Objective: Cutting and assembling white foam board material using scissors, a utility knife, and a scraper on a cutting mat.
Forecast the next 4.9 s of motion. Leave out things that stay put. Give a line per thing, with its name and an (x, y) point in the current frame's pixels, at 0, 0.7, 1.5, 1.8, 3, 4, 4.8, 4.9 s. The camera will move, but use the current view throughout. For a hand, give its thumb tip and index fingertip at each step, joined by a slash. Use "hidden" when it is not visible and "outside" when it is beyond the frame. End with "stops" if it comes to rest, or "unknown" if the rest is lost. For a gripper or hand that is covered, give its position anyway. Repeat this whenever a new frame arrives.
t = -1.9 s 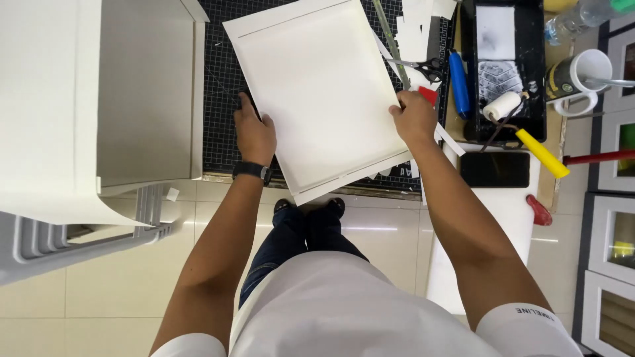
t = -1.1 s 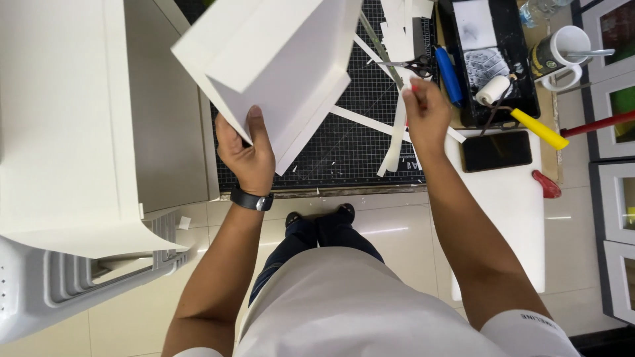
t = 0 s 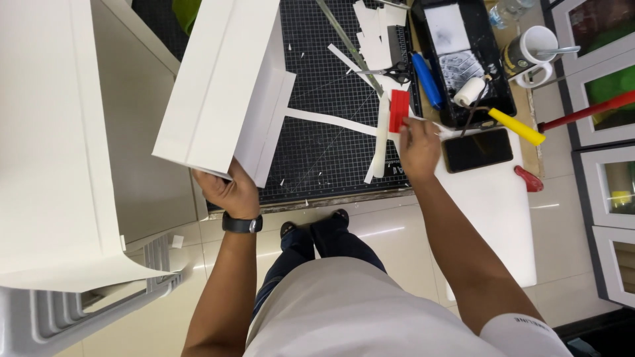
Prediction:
white foam board tray: (228, 89) (216, 92) (206, 93) (217, 95) (220, 85) (219, 95) (228, 106) (239, 105)
metal L-shaped ruler: (355, 55) (364, 66) (364, 64) (306, 101) (255, 106) (255, 106) (273, 124) (275, 127)
long white strip: (335, 121) (335, 121) (335, 121) (335, 121) (335, 121) (337, 74) (364, 113) (364, 113)
left hand: (225, 151)/(198, 148) (217, 155)/(186, 155) (205, 169)/(188, 167) (228, 158)/(199, 152) (229, 152)/(208, 140) (232, 152)/(214, 140) (269, 163)/(256, 157) (277, 165)/(262, 155)
right hand: (404, 127)/(403, 121) (407, 146)/(417, 132) (417, 137)/(417, 127) (321, 186)/(326, 160) (260, 166)/(264, 129) (306, 110)/(322, 81) (281, 214)/(293, 200) (289, 215)/(299, 190)

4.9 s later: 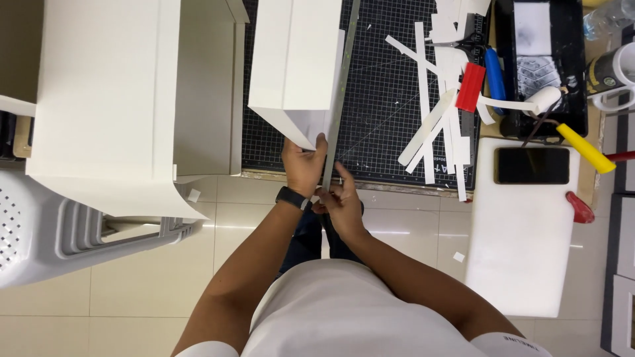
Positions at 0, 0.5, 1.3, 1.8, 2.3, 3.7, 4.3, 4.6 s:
white foam board tray: (298, 64) (350, 72) (349, 60) (341, 56) (347, 56) (358, 43) stops
metal L-shaped ruler: (339, 91) (339, 140) (339, 140) (336, 157) (337, 153) (339, 138) (336, 153) (335, 154)
blue utility knife: (494, 77) (494, 77) (494, 77) (494, 77) (506, 49) (415, 116) (389, 137) hidden
right hand: (323, 190)/(337, 166) (320, 202)/(332, 171) (342, 117)/(340, 115) (483, 77)/(501, 56) (486, 75)/(498, 55) (410, 109)/(401, 107) (387, 112)/(384, 122) (365, 101)/(367, 91)

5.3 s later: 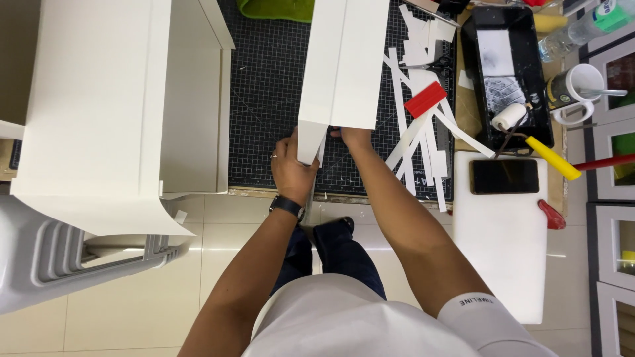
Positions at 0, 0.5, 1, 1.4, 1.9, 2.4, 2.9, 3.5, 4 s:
white foam board tray: (341, 74) (343, 77) (344, 79) (346, 81) (343, 84) (334, 88) (331, 84) (328, 77) (291, 76)
metal L-shaped ruler: (317, 169) (314, 180) (313, 182) (313, 184) (312, 184) (317, 159) (318, 143) (318, 138) (384, 99)
blue utility knife: hidden hidden hidden hidden hidden (327, 171) (336, 210) (357, 199) (452, 188)
left hand: (312, 158)/(296, 129) (312, 159)/(297, 131) (312, 158)/(298, 130) (312, 160)/(299, 131) (311, 161)/(298, 133) (312, 160)/(299, 139) (310, 160)/(299, 138) (315, 155)/(298, 134) (299, 138)/(281, 119)
right hand: (344, 122)/(348, 111) (389, 155)/(391, 143) (389, 165)/(393, 152) (340, 144)/(347, 130) (315, 132)/(324, 117) (316, 190)/(329, 159) (327, 226)/(334, 189) (335, 203)/(348, 197) (416, 181)/(435, 180)

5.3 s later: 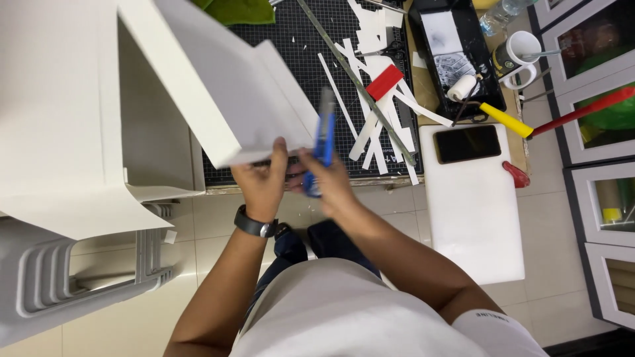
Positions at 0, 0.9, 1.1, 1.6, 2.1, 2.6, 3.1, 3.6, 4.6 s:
white foam board tray: (228, 84) (279, 73) (280, 74) (288, 75) (293, 76) (296, 79) (297, 82) (289, 84) (290, 75)
metal L-shaped ruler: (355, 79) (315, 101) (291, 127) (292, 136) (292, 147) (291, 174) (291, 182) (293, 166) (293, 162)
blue utility knife: (321, 149) (344, 162) (311, 177) (306, 96) (305, 82) (300, 111) (296, 138) (292, 163) (307, 184)
left hand: (283, 142)/(264, 123) (291, 141)/(270, 113) (291, 145)/(271, 118) (290, 151)/(274, 131) (289, 154)/(272, 132) (288, 156)/(272, 133) (288, 156)/(272, 133) (289, 156)/(273, 136) (292, 147)/(268, 124)
right hand: (299, 149)/(303, 156) (325, 186)/(338, 167) (300, 198)/(305, 188) (298, 114)/(303, 112) (309, 100)/(320, 76) (285, 96)/(299, 70) (282, 122)/(293, 95) (300, 195)/(303, 160) (297, 196)/(308, 191)

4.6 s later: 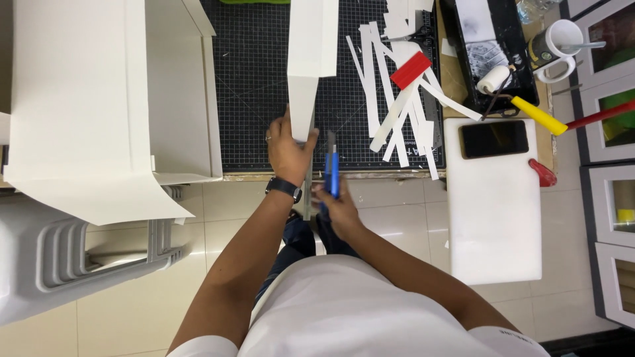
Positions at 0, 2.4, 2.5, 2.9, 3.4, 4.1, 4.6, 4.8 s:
white foam board tray: (311, 58) (290, 88) stops
metal L-shaped ruler: (311, 149) (400, 56) stops
red plastic scraper: (411, 69) (411, 69) (411, 69) (418, 59) (423, 43) (388, 32) (382, 112) (376, 141)
blue utility knife: (332, 174) (460, 38) (459, 42) (455, 57) stops
right hand: (316, 184)/(327, 180) (406, 62)/(437, 43) (408, 64)/(441, 43) (422, 48)/(429, 42) (424, 56)/(429, 43) (392, 49)/(395, 30) (386, 123)/(384, 107) (382, 148)/(380, 130)

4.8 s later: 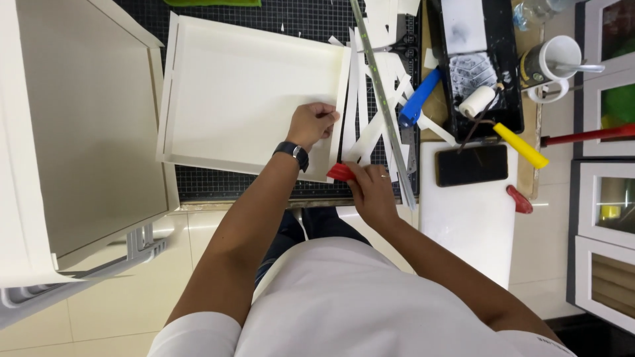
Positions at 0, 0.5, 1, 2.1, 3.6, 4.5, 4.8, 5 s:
white foam board tray: (254, 97) (254, 97) (255, 93) (267, 87) (255, 186) (273, 249) stops
red plastic scraper: (341, 173) (383, 146) (394, 85) (407, 137) hidden (390, 95) (384, 116) (377, 109)
left hand: (336, 116)/(336, 113) (345, 112)/(335, 106) (346, 104)/(338, 82) outside (323, 52)/(333, 45) (365, 140)/(372, 128) (361, 134)/(362, 128) (357, 130)/(356, 126)
right hand: (348, 178)/(346, 160) (383, 159)/(394, 141) (397, 101)/(413, 68) (268, 119)/(327, 49) (389, 78)/(391, 67) (384, 107)/(390, 77) (381, 130)/(383, 100) (374, 125)/(376, 96)

